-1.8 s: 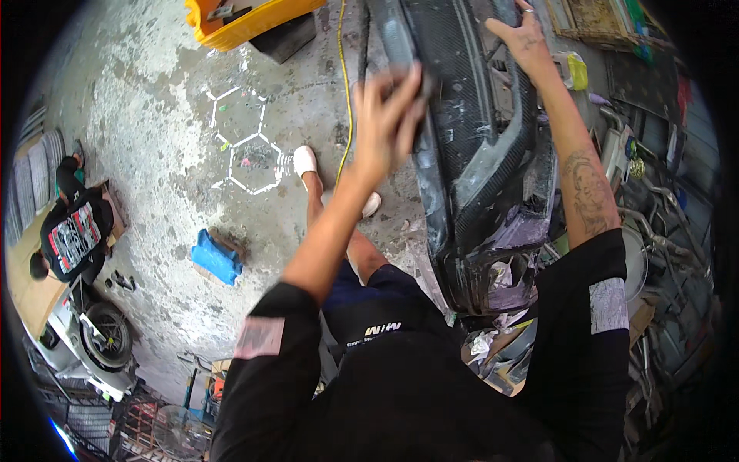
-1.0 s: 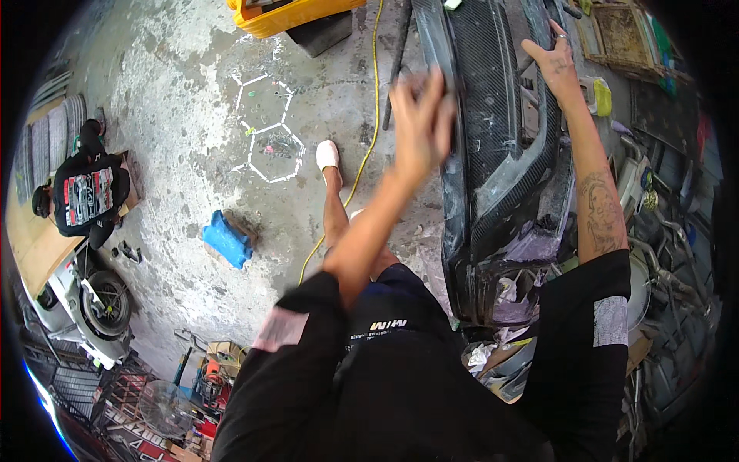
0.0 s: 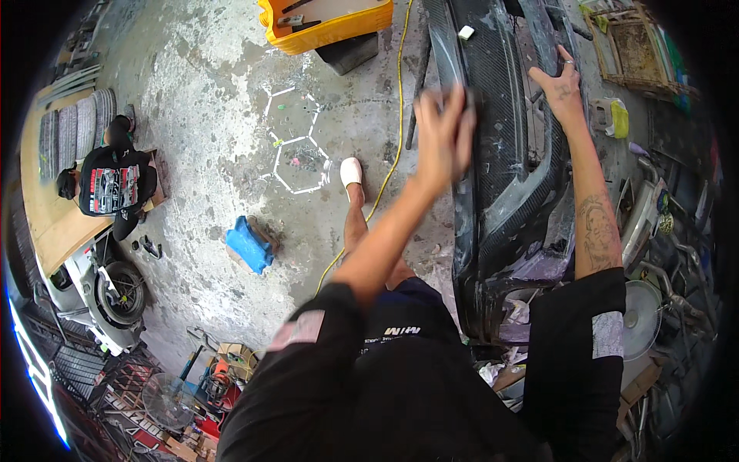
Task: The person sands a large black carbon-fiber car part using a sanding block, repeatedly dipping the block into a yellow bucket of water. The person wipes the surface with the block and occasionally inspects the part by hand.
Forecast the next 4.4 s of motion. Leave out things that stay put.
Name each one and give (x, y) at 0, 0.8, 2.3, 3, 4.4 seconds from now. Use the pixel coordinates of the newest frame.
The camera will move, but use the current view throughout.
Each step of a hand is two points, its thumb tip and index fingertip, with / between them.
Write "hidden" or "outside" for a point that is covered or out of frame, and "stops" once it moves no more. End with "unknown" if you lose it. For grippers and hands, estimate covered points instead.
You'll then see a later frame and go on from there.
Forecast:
dark sanding block: (455, 102) outside (426, 34) (420, 63) (376, 70)
left hand: (466, 118)/(461, 89) outside (436, 63)/(432, 31) (422, 75)/(408, 45) (388, 77)/(363, 60)
right hand: (529, 68)/(560, 45) (529, 50)/(542, 22) (524, 65)/(550, 41) (524, 61)/(543, 39) (501, 61)/(527, 35)

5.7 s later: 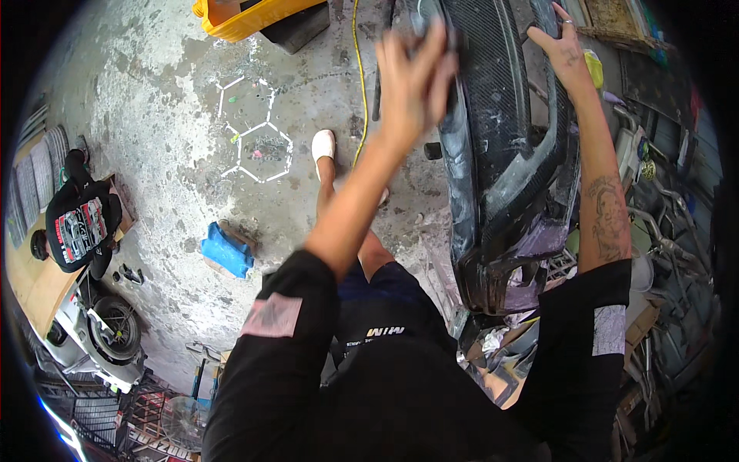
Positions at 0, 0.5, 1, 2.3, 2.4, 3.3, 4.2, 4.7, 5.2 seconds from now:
dark sanding block: (442, 49) (433, 112) (398, 16) outside outside outside outside outside outside
left hand: (449, 67)/(444, 30) (437, 130)/(443, 99) (419, 49)/(413, 15) outside outside outside unknown
right hand: (536, 31)/(559, 5) (535, 38)/(559, 12) (532, 15)/outside outside outside (532, 11)/outside outside outside outside

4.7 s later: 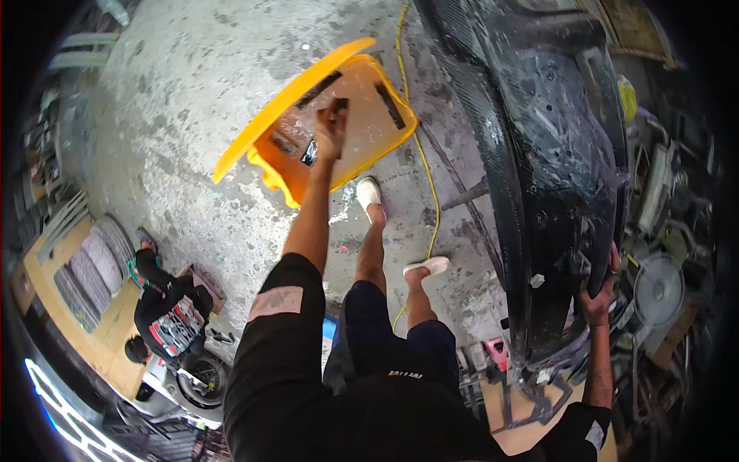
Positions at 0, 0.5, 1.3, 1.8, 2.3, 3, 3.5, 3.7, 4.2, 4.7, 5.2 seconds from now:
dark sanding block: (338, 109) (351, 135) (545, 382) (474, 363) (330, 366) (327, 374) (365, 380) (369, 379) (535, 355) (654, 275) (650, 279)
small white chalk piece: (537, 281) (537, 281) (537, 281) (537, 281) (537, 281) (537, 281) (537, 281) (537, 281) (537, 281) (537, 281) (566, 266)
left hand: (344, 111)/(338, 99) (341, 121)/(355, 118) (537, 389)/(548, 382) (474, 368)/(477, 354) (350, 358)/(339, 344) (345, 366)/(333, 354) (384, 373)/(376, 359) (388, 372)/(383, 359) (538, 360)/(547, 337) (643, 274)/(663, 276) (643, 281)/(658, 276)
right hand: (588, 284)/(614, 242) (587, 267)/(613, 233) (527, 354)/(544, 351) (524, 351)/(544, 344) (514, 373)/(534, 365) (536, 361)/(533, 350) (533, 372)/(530, 351) (538, 373)/(537, 350) (529, 376)/(525, 356) (544, 350)/(545, 342) (575, 306)/(574, 296)

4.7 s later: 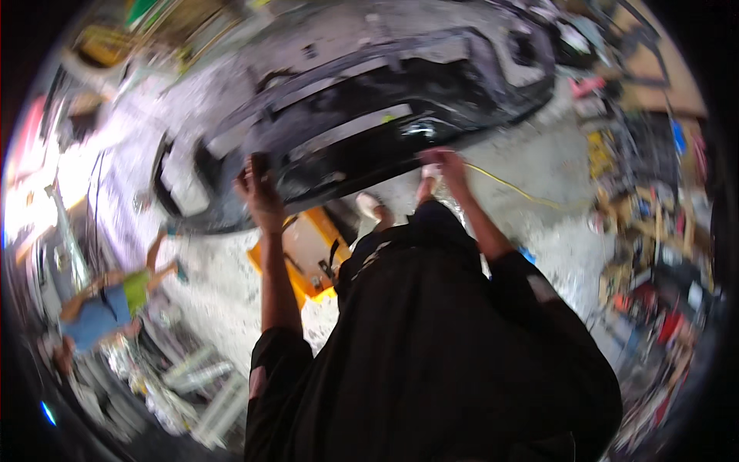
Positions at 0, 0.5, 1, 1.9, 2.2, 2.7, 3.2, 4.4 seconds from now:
dark sanding block: (260, 165) (286, 113) (272, 119) (349, 70) (356, 66) (343, 77) (348, 74) (348, 72)
small white chalk piece: (338, 176) (339, 158) (452, 131) (514, 85) (507, 51) (504, 83) (524, 94) (540, 88)
left hand: (266, 178)/(254, 155) (293, 118)/(281, 100) (282, 123)/(267, 106) (358, 77)/(346, 56) (363, 73)/(353, 52) (354, 81)/(338, 64) stops
right hand: (427, 160)/(425, 153) (345, 170)/(347, 162) (459, 135)/(465, 126) (530, 80)/(534, 80) (524, 51)/(524, 51) (524, 83)/(524, 82) (536, 95)/(536, 88) (546, 84)/(549, 84)

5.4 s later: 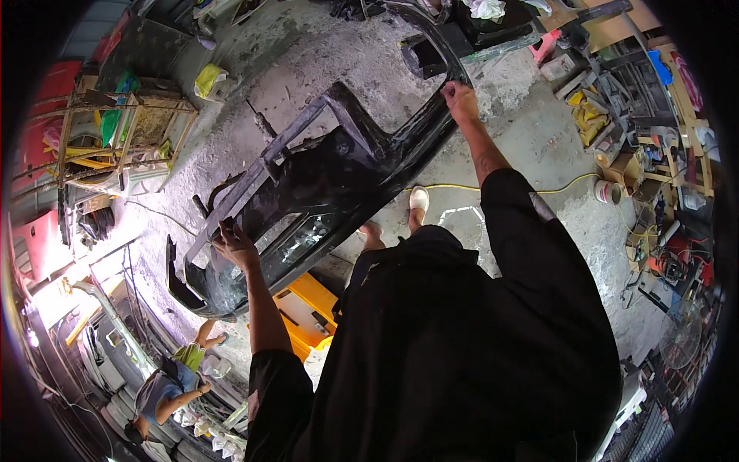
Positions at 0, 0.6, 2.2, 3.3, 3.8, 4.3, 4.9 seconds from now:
dark sanding block: (227, 228) (227, 230) hidden (214, 248) (215, 253) (261, 324) (270, 342)
small white chalk piece: (446, 91) (380, 145) (379, 152) (318, 127) (346, 197) (307, 271) hidden
right hand: (438, 91)/(442, 89) (384, 148)/(379, 140) (382, 158)/(376, 150) (321, 129)/(316, 124) (347, 203)/(341, 192) (314, 272)/(303, 272) (285, 336)/(277, 336)

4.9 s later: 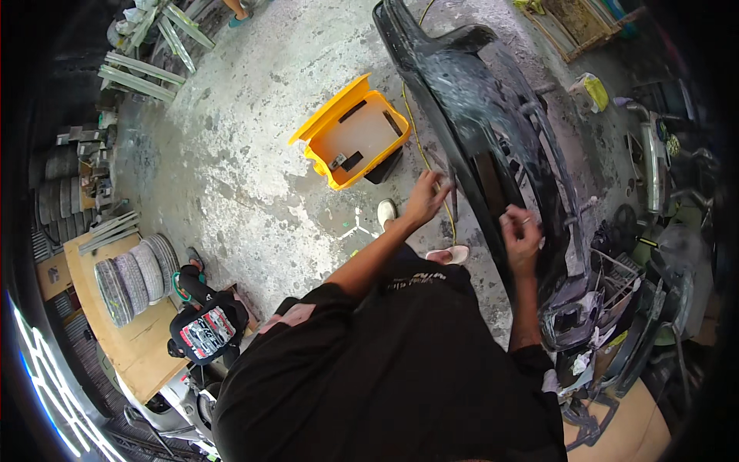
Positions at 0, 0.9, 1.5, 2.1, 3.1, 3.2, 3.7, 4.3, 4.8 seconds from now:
yellow plastic water tub: (356, 139) (358, 157) (349, 170) (362, 197) (383, 236) (382, 241) (386, 248) stops
left hand: (451, 187)/(442, 176) (371, 182)/(368, 182) (384, 194)/(383, 195) (358, 233)/(359, 234) (411, 265)/(414, 267) (407, 267)/(410, 269) (389, 263)/(393, 263) (365, 280)/(370, 280) (402, 258)/(398, 254)
right hand: (505, 220)/(510, 210) (402, 141)/(400, 143) (395, 149)/(393, 150) (402, 177)/(399, 177) (421, 219)/(417, 216) (416, 228)/(414, 223) (419, 227)/(415, 223) (436, 255)/(431, 253) (406, 246)/(409, 242)

